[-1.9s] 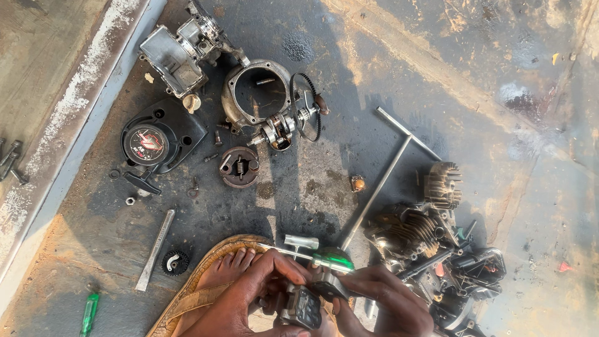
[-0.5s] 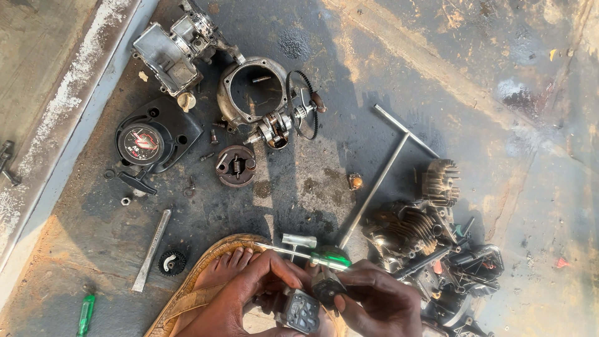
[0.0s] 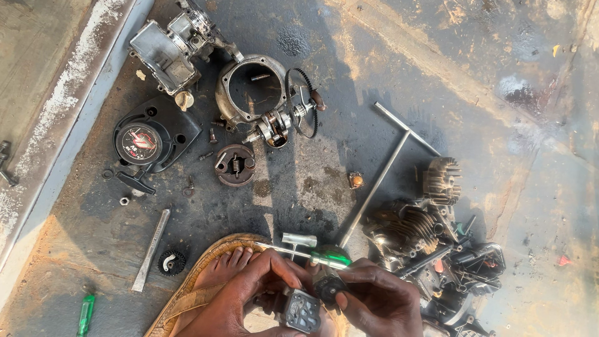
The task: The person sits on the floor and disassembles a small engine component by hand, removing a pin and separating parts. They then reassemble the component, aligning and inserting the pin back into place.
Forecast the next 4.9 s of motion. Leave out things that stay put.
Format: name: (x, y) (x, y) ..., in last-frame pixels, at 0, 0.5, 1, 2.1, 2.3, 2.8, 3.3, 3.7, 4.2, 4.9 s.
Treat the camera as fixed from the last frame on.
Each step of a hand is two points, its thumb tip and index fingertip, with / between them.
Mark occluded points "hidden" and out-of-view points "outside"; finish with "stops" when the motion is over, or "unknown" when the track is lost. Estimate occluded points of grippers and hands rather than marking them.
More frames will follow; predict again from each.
metal carburetor body: (299, 310) (298, 307) (300, 304) (302, 295) (302, 294) (298, 290) stops
left hand: (295, 332)/(294, 285) (297, 324)/(295, 283) (298, 321)/(294, 280) (305, 319)/(304, 275) (305, 315)/(304, 274) (306, 314)/(303, 272) (308, 316)/(308, 274) stops
right hand: (340, 298)/(339, 276) (339, 294)/(338, 275) (341, 291)/(340, 273) (325, 301)/(336, 277) (323, 307)/(334, 280) (320, 313)/(327, 285) (324, 310)/(328, 289) (323, 306)/(335, 285) (322, 311)/(327, 287) (322, 312)/(324, 292)

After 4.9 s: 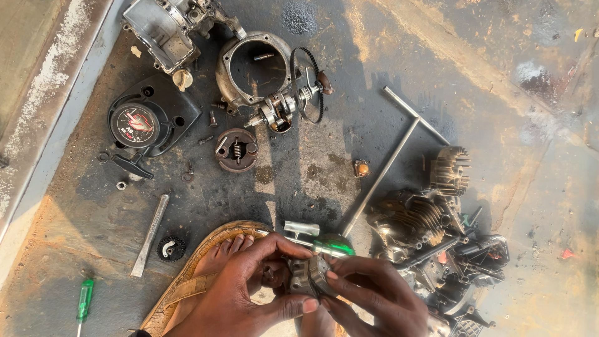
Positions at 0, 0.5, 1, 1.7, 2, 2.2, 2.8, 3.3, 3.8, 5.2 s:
metal carburetor body: (298, 278) (298, 274) (292, 278) (293, 278) (293, 276) (291, 273) (290, 270) (291, 272) (295, 273) (308, 294)
black and metal carburetor cover: (321, 275) (319, 271) (311, 274) (313, 272) (311, 269) (311, 267) (308, 264) (309, 267) (314, 268) (331, 292)
left hand: (311, 305)/(311, 263) (308, 294)/(318, 251) (297, 285)/(306, 253) (298, 276)/(312, 251) (297, 272)/(311, 245) (299, 268)/(311, 245) (294, 256)/(308, 242) (296, 258)/(311, 243) (297, 272)/(310, 244) (323, 323)/(330, 275)
right hand: (324, 301)/(327, 282) (334, 295)/(328, 270) (311, 312)/(314, 274) (305, 305)/(317, 263) (304, 303)/(315, 258) (304, 301)/(313, 259) (297, 295)/(319, 261) (298, 301)/(317, 265) (313, 298)/(326, 269) (338, 312)/(344, 284)

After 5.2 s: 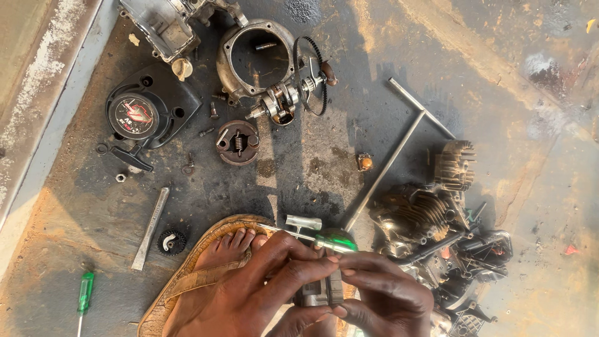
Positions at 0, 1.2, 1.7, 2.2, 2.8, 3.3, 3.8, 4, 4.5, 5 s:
metal carburetor body: (311, 289) (305, 289) (304, 289) (300, 287) (293, 279) (294, 279) (298, 283) (301, 284) (302, 287) (298, 283)
black and metal carburetor cover: (334, 287) (331, 275) (328, 272) (321, 278) (308, 270) (307, 268) (309, 271) (312, 272) (320, 285) (320, 282)
left hand: (326, 319)/(333, 270) (324, 319)/(318, 261) (321, 310)/(303, 271) (314, 312)/(317, 252) (307, 301)/(305, 249) (303, 295)/(298, 248) (309, 302)/(305, 257) (309, 308)/(304, 260) (307, 308)/(313, 277) (305, 302)/(309, 263)
right hand: (341, 308)/(347, 279) (337, 291)/(333, 273) (334, 290)/(330, 273) (331, 297)/(330, 277) (315, 306)/(325, 275) (295, 306)/(327, 271) (297, 307)/(324, 269) (295, 314)/(339, 262) (312, 308)/(332, 265) (315, 306)/(330, 269)

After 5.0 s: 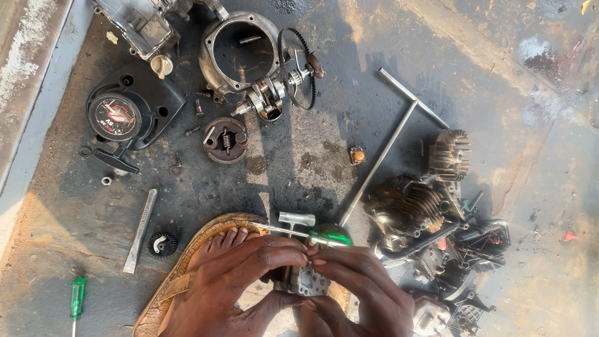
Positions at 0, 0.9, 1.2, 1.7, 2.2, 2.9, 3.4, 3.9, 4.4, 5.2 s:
metal carburetor body: (289, 282) (290, 271) (292, 270) (270, 279) (252, 279) (251, 278) (251, 286) (250, 289) (250, 299) (251, 302)
black and metal carburetor cover: (311, 280) (312, 267) (318, 261) (323, 248) (307, 259) (303, 256) (303, 263) (310, 269) (311, 276) (308, 279)
left hand: (298, 300)/(300, 261) (301, 296)/(299, 247) (304, 298)/(300, 241) (298, 303)/(298, 244) (299, 278)/(301, 264) (298, 271)/(292, 260) (293, 286)/(298, 246) (294, 296)/(305, 253) (292, 295)/(307, 258) (292, 287)/(297, 260)
right hand: (307, 305)/(321, 266) (309, 290)/(317, 262) (323, 279)/(324, 255) (340, 256)/(322, 242) (323, 266)/(319, 241) (296, 277)/(309, 238) (297, 287)/(312, 243) (301, 293)/(318, 252) (304, 300)/(317, 264) (303, 300)/(312, 271)

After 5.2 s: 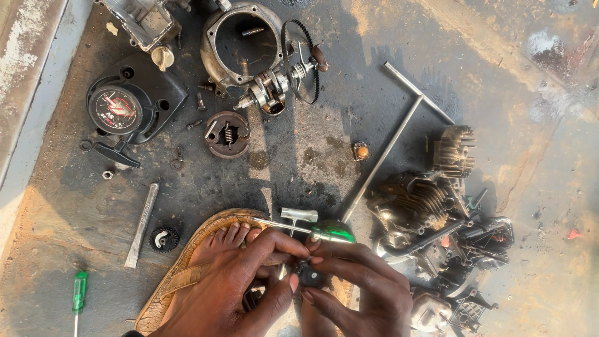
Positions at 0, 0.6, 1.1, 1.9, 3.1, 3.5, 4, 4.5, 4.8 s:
metal carburetor body: (253, 299) (256, 292) (258, 298) outside (240, 334) (242, 335) (250, 281) (266, 266) (277, 288)
black and metal carburetor cover: (311, 275) (312, 274) (317, 275) (309, 275) (305, 305) (321, 305) (340, 308) (330, 286) (331, 286)
left hand: (295, 283)/(300, 257) (295, 282)/(298, 258) (300, 286)/(299, 269) (295, 269)/(294, 263) outside/(242, 310) outside/(248, 314) (258, 315)/(265, 264) (276, 297)/(284, 237) (296, 329)/(291, 262)
right hand: (305, 297)/(315, 267) (310, 293)/(315, 265) (314, 290)/(318, 267) (310, 295)/(319, 260) (307, 332)/(311, 285) (322, 331)/(328, 287) (340, 329)/(346, 289) (328, 313)/(336, 271) (328, 312)/(338, 270)

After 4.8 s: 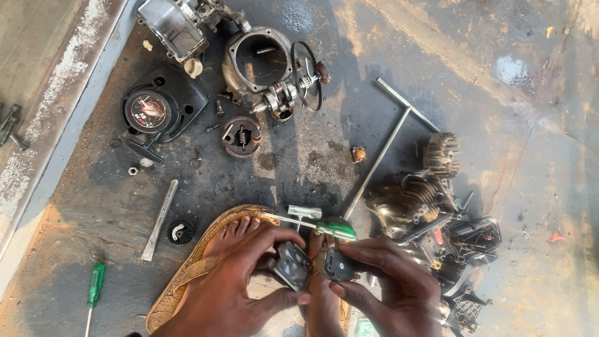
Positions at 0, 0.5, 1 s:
metal carburetor body: (290, 266) (302, 268) (307, 268)
left hand: (309, 300)/(302, 244) (320, 301)/(300, 241) (328, 298)/(304, 242)
right hand: (337, 287)/(345, 250) (326, 295)/(337, 252) (331, 288)/(335, 249)

